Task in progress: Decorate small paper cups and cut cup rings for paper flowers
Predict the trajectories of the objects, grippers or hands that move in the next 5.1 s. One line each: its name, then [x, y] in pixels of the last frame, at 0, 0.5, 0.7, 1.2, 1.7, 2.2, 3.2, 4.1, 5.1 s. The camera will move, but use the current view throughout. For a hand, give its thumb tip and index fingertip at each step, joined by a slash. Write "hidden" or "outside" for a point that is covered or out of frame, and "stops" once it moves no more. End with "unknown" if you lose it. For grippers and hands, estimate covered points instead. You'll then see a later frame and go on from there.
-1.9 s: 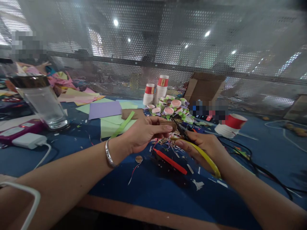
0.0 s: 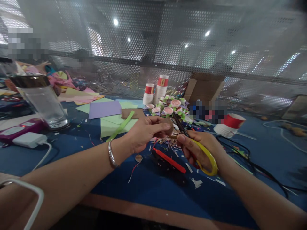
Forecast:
yellow and red handled scissors: [191, 144] [191, 145] [190, 145] [191, 146] [192, 143] [191, 142] [192, 147] [191, 155] [190, 158]
small round cardboard cutout: [167, 126] [167, 123] [169, 129] [171, 131] [169, 125] [168, 125] [169, 132] [139, 139] [139, 139]
left hand: [173, 126]/[170, 128] [175, 124]/[171, 129] [181, 133]/[174, 137] [184, 136]/[175, 138] [177, 128]/[169, 131] [173, 125]/[170, 128] [180, 136]/[174, 139] [155, 121]/[152, 124] unknown
right hand: [171, 136]/[180, 146] [176, 146]/[173, 145] [174, 144]/[170, 144] [172, 143]/[173, 147] [174, 137]/[185, 149] [178, 151]/[177, 149] [173, 146]/[171, 145] [177, 152]/[186, 152] [188, 156]/[186, 152]

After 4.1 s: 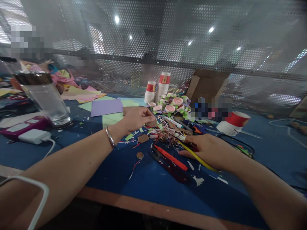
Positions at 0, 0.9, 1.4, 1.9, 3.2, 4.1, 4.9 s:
corrugated cardboard rectangle: [130, 111] [130, 111] [130, 111] [130, 111] hidden [135, 113] [139, 109]
green paper strip: [123, 124] [123, 124] [123, 124] [123, 124] [123, 124] [120, 116] [121, 129]
right hand: [178, 150]/[187, 150] [189, 153]/[188, 150] [185, 154]/[184, 148] stops

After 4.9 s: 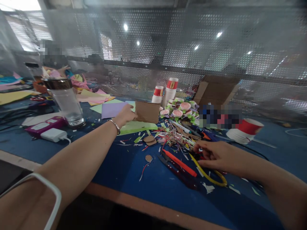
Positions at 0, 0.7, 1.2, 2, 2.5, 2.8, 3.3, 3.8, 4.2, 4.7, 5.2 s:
corrugated cardboard rectangle: [147, 112] [177, 108] [193, 122] [132, 91] [132, 100] [135, 103] [140, 107] stops
purple paper sheet: [112, 110] [112, 110] [112, 110] [112, 110] [112, 110] [112, 110] [116, 109] [110, 107] [114, 98] [112, 109] [118, 108]
left hand: [139, 111]/[136, 110] [159, 111]/[155, 116] [172, 120]/[165, 125] [129, 99]/[128, 100] [129, 97]/[128, 97] unknown
right hand: [195, 161]/[194, 155] [196, 153]/[196, 150] [199, 133]/[208, 142] [198, 129]/[200, 136] [195, 134]/[198, 140] [195, 135]/[195, 141] [196, 136]/[196, 141] [194, 137]/[195, 142] [196, 135]/[197, 140] [195, 135]/[197, 140] [194, 134]/[194, 143]

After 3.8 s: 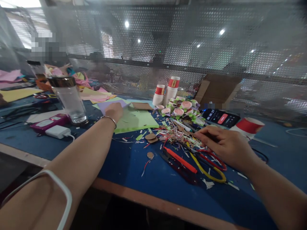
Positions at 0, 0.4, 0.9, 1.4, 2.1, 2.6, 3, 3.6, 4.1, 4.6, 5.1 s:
purple paper sheet: [113, 105] [116, 96] [115, 107] [121, 107] stops
red and white paper cup: [160, 91] [160, 91] [160, 91] [160, 91] [162, 88] [162, 85] [162, 75] [159, 103] [158, 98] [175, 114] [172, 115]
red and white paper cup: hidden hidden hidden hidden hidden hidden hidden [157, 114] [152, 120] hidden hidden
left hand: [124, 110]/[120, 107] [112, 101]/[112, 97] [134, 110]/[133, 106] [159, 89]/[161, 83] [165, 87]/[161, 84] [163, 87]/[161, 80] [162, 75]/[160, 68] [158, 102]/[154, 90] [158, 99]/[144, 89] [169, 102]/[163, 106] [169, 108]/[162, 108]
right hand: [196, 134]/[196, 139] [197, 133]/[199, 138] [197, 133]/[198, 138] [195, 132]/[196, 141] [196, 131]/[196, 140] [195, 131]/[195, 141] [197, 131]/[198, 140] [198, 135]/[199, 142] [193, 142]/[196, 148] [186, 154]/[190, 160] [195, 151]/[199, 156]

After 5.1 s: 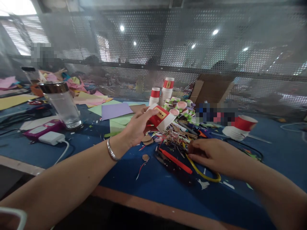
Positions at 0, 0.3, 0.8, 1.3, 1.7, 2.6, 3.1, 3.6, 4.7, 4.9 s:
yellow and red handled scissors: [196, 162] [196, 162] [200, 159] [206, 146] [212, 132] [211, 136] [195, 145] [194, 145] [197, 151] [196, 150]
red and white paper cup: [162, 118] [164, 117] [164, 107] [163, 103] [163, 104] [169, 111] [171, 110] [169, 111] [174, 119] [178, 121]
left hand: [160, 110]/[154, 110] [163, 111]/[160, 109] [164, 114]/[155, 102] [157, 105]/[152, 104] [157, 107]/[152, 101] [166, 117]/[158, 110] [169, 121]/[159, 108] [167, 122]/[157, 108] [173, 131]/[164, 118] [176, 132]/[166, 121]
right hand: [189, 152]/[193, 157] [196, 158]/[194, 158] [203, 160]/[199, 156] [195, 151]/[192, 145] [203, 129]/[207, 138] [223, 131]/[196, 140] [196, 143]/[188, 153] [191, 145]/[189, 154] [185, 136]/[190, 156] [184, 136]/[191, 155]

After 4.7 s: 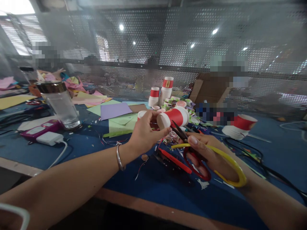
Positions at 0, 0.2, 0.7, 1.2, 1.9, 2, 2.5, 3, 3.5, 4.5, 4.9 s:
yellow and red handled scissors: [197, 151] [196, 149] [194, 152] [192, 153] [190, 151] [190, 151] [195, 149] [193, 152] [192, 152] [196, 149] [195, 150]
red and white paper cup: [174, 118] [177, 120] [179, 125] [181, 126] [180, 122] [180, 122] [185, 120] stops
left hand: [172, 130]/[164, 117] [175, 132]/[165, 120] [176, 138]/[169, 125] [179, 139]/[172, 126] [172, 136]/[173, 122] [172, 136]/[173, 121] [180, 123]/[169, 119] [182, 131]/[169, 124] [180, 133]/[170, 124] [182, 132]/[169, 119] [179, 124]/[168, 123]
right hand: [184, 136]/[190, 156] [183, 135]/[191, 155] [181, 137]/[189, 155] [175, 140]/[186, 157] [174, 140]/[186, 160] [175, 140]/[185, 161] [178, 138]/[189, 158] [177, 142]/[190, 160] [177, 143]/[187, 160] [180, 136]/[189, 158] [178, 138]/[191, 158]

